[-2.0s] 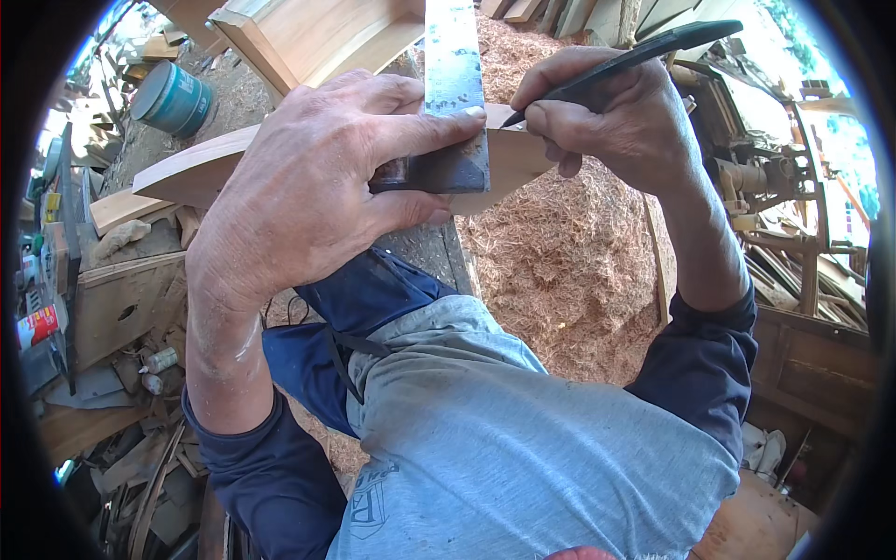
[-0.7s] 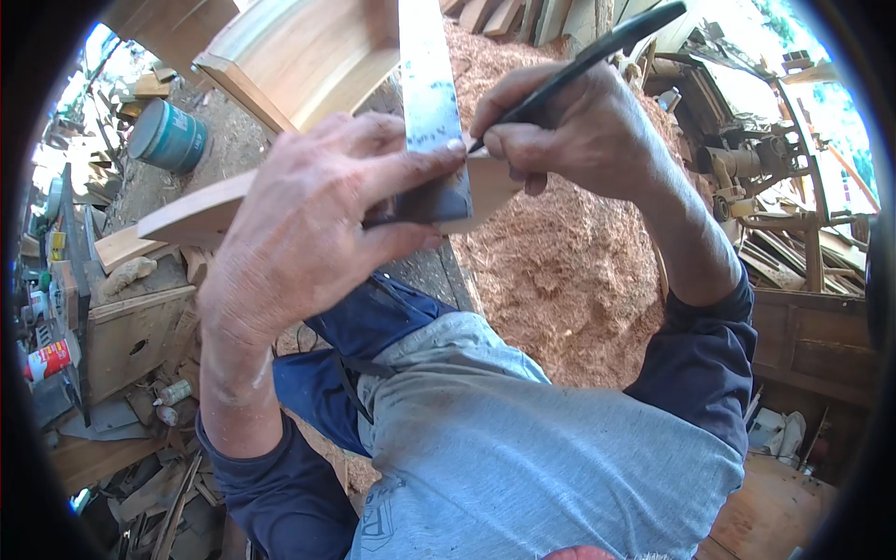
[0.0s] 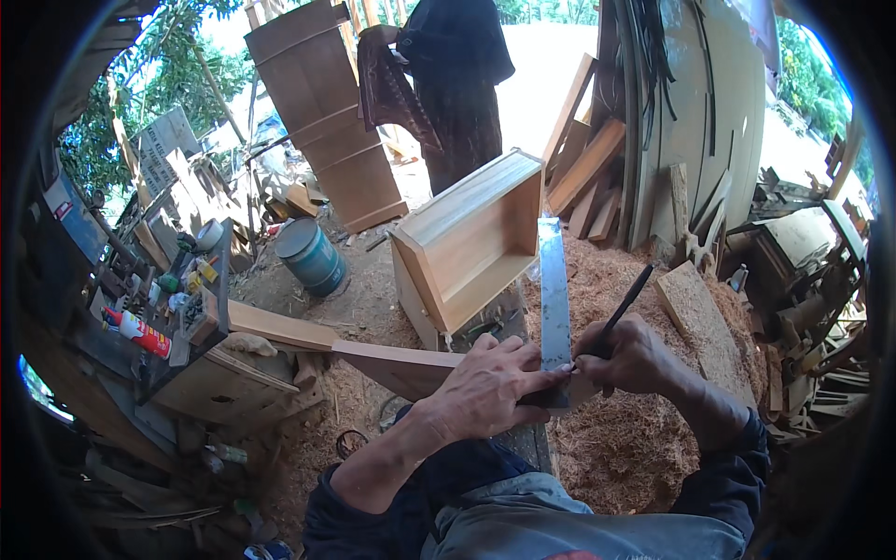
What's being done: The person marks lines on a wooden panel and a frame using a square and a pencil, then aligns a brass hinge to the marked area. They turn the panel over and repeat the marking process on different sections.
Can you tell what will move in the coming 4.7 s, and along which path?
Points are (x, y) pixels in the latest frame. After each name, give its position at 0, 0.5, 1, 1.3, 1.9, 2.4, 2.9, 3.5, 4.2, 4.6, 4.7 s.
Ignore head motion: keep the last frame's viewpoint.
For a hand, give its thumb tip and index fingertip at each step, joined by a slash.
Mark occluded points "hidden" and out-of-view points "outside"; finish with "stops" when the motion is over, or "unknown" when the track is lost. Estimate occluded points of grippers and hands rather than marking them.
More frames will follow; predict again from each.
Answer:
curved wooden panel: (455, 378) (443, 381) (443, 381) (454, 378) (429, 392) (425, 384) (414, 382) stops
steel try square: (554, 319) (556, 316) (561, 310) (557, 323) (452, 317) (429, 346) (405, 338) stops
black marking pen: (617, 314) (630, 330) (633, 328) (639, 359) (561, 396) (568, 413) (541, 425) (519, 425) stops
left hand: (550, 423)/(567, 370) (548, 412)/(567, 367) (552, 402)/(574, 366) (544, 375)/(567, 341) (477, 341)/(451, 328) (459, 379)/(445, 360) (472, 406)/(464, 365) (463, 397)/(453, 357) (464, 401)/(459, 371) stops
right hand: (585, 362)/(579, 362) (581, 365)/(579, 360) (593, 366)/(589, 362) (597, 345)/(591, 340) (523, 410)/(507, 361) (521, 374)/(519, 362) (504, 397)/(492, 385) (489, 391)/(478, 380) stops

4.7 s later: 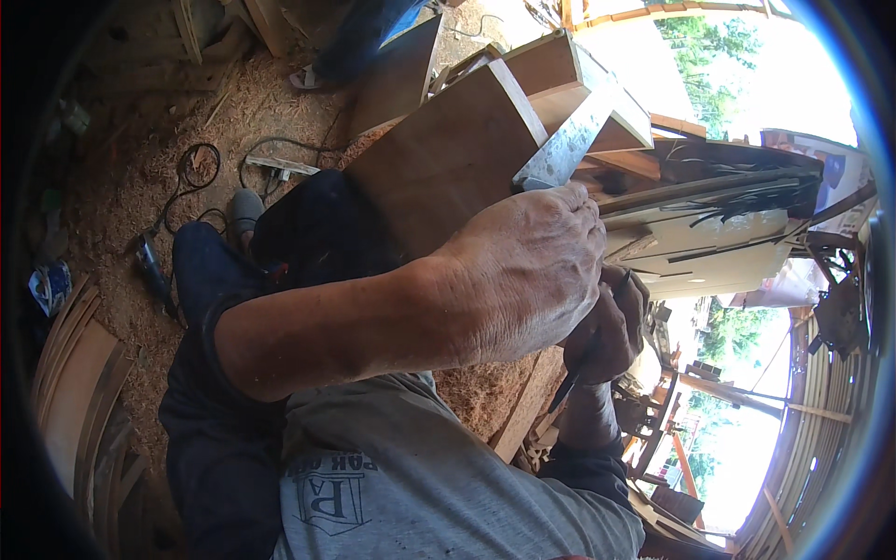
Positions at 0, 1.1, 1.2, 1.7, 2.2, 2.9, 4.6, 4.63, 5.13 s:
curved wooden panel: (455, 179) (464, 192) (464, 189) (458, 188) (461, 191) (460, 190) (498, 214) (496, 210) (555, 188)
steel try square: (560, 151) (551, 159) (548, 159) (534, 171) (529, 180) (529, 178) (213, 530) (199, 520) (255, 243)
black marking pen: (581, 357) (656, 150) (647, 143) (640, 123) (628, 97) (639, 106) (652, 205) (650, 207) (678, 266)
left hand: (564, 294)/(563, 250) (556, 293)/(567, 253) (556, 289)/(565, 248) (562, 288)/(568, 253) (563, 291)/(570, 255) (556, 296)/(568, 256) (241, 463)/(215, 457) (234, 454)/(209, 448) (341, 320)/(343, 254)
right hand: (562, 293)/(586, 282) (599, 149)/(584, 146) (590, 142)/(576, 143) (583, 128)/(573, 134) (573, 107)/(566, 132) (585, 111)/(573, 131) (600, 218)/(600, 183) (599, 219)/(600, 183) (646, 233)/(664, 208)

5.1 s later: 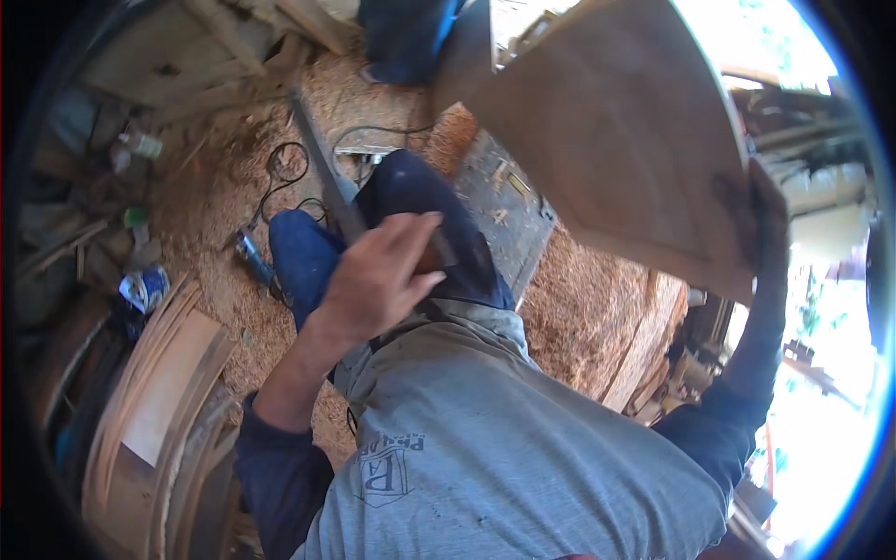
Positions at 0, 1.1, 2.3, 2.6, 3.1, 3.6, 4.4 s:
curved wooden panel: (630, 147) (745, 202) (602, 264) (615, 284) (633, 282) stops
steel try square: (340, 203) (716, 254) hidden hidden hidden hidden hidden
black marking pen: (757, 224) (779, 295) (675, 332) (670, 321) (668, 301) (668, 299) (673, 289)
brass hinge: hidden hidden (547, 89) (636, 283) (637, 256) stops
left hand: (433, 280)/(431, 221) (519, 189)/(525, 181) (535, 92)/(534, 79) (612, 277)/(640, 281) (604, 270)/(630, 265) (617, 262)/(663, 241) (612, 255)/(652, 238)
right hand: (723, 188)/(738, 162) (758, 265)/(776, 278) (646, 323)/(669, 319) (632, 322)/(654, 295) (634, 286)/(653, 261) (635, 286)/(659, 255) (638, 275)/(670, 256)

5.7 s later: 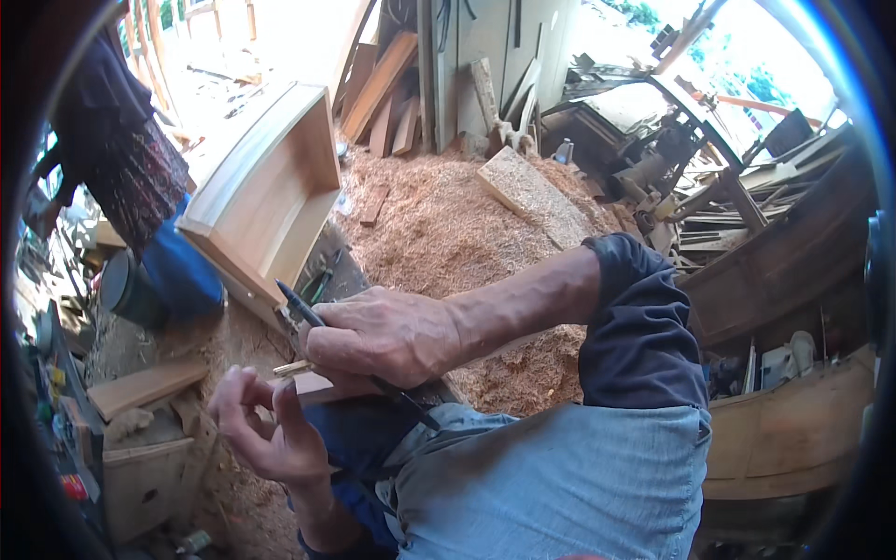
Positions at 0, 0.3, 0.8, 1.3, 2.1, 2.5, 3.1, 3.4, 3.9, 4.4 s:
curved wooden panel: (357, 384) (354, 394) (383, 381) (372, 392) (353, 391) (348, 391) (349, 391) (361, 384) (349, 388) (354, 384)
black marking pen: (357, 357) (349, 369) (360, 353) (377, 349) (372, 361) (373, 362) (369, 358) (345, 310) (283, 298) (286, 293)
brass hinge: (294, 368) (281, 383) (284, 402) (329, 383) (320, 363) (323, 363) (332, 371) (337, 377) (344, 385) (350, 383)
left hand: (298, 384)/(272, 368) (289, 377)/(260, 352) (300, 396)/(274, 361) (327, 394)/(301, 383) (325, 379)/(287, 354) (322, 378)/(279, 361) (335, 390)/(321, 374) (341, 388)/(329, 382) (345, 391)/(332, 388) (351, 393)/(335, 391)
right hand: (336, 385)/(337, 359) (328, 397)/(327, 373) (321, 392)/(307, 374) (348, 374)/(336, 361) (370, 375)/(329, 358) (366, 364)/(328, 360) (351, 385)/(319, 353) (307, 340)/(308, 325) (287, 376)/(302, 360) (295, 372)/(298, 355)

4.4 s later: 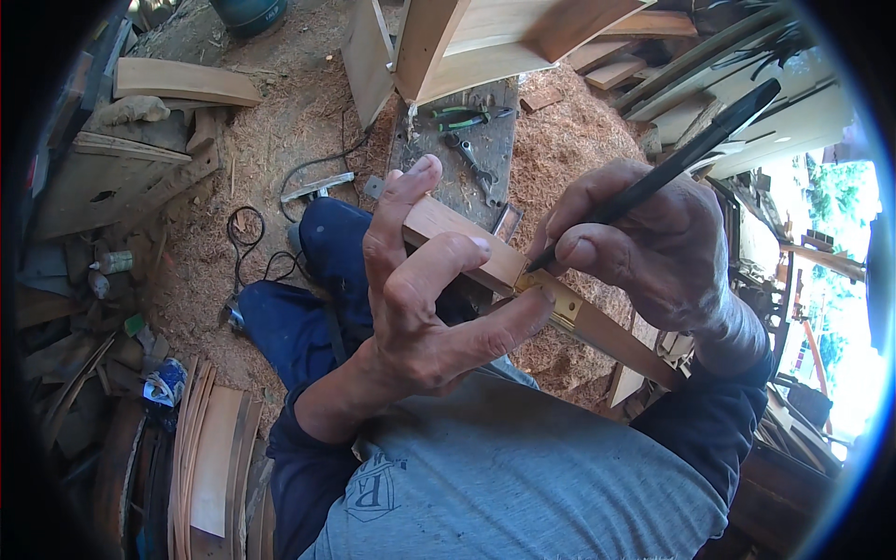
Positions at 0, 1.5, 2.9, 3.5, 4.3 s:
black marking pen: (658, 174) (714, 297) (708, 281) (679, 246) (698, 258)
brass hinge: (549, 295) (532, 282) (527, 280) stops
right hand: (559, 253)/(552, 224) (615, 312)/(621, 285) (600, 293)/(613, 273) (569, 275)/(562, 241) (575, 288)/(578, 266)

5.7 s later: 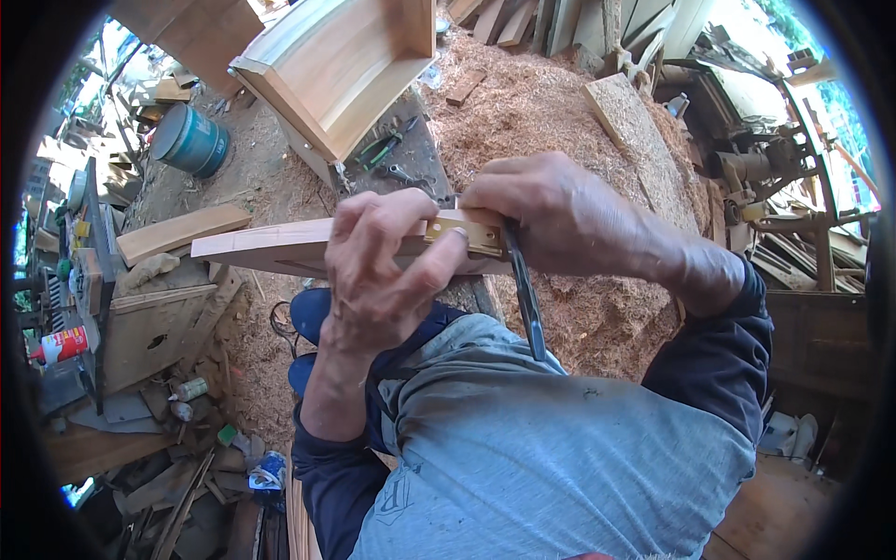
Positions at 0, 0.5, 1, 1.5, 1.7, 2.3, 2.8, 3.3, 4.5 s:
curved wooden panel: (392, 245) (438, 239) (428, 251) (428, 255) (430, 255) (431, 253) (432, 252) (430, 253) (389, 263)
black marking pen: (522, 280) (681, 264) (654, 189) (645, 195) (645, 198) (645, 199) (648, 197) (650, 194) (494, 130)
brass hinge: (463, 232) (489, 245) (496, 253) (498, 256) (498, 255) (497, 254) (497, 252) (497, 249) (504, 265)
left hand: (456, 258)/(467, 237) (474, 260)/(490, 243) (478, 266)/(501, 247) (476, 271)/(505, 251) (477, 272)/(505, 251) (485, 274)/(503, 248) (480, 273)/(505, 247) (485, 268)/(506, 247) (481, 276)/(503, 272)
right hand: (487, 244)/(492, 217) (642, 248)/(595, 202) (576, 234)/(560, 216) (563, 246)/(552, 232) (561, 247)/(550, 232) (560, 250)/(549, 235) (554, 248)/(546, 233) (553, 244)/(545, 231) (473, 244)/(467, 220)

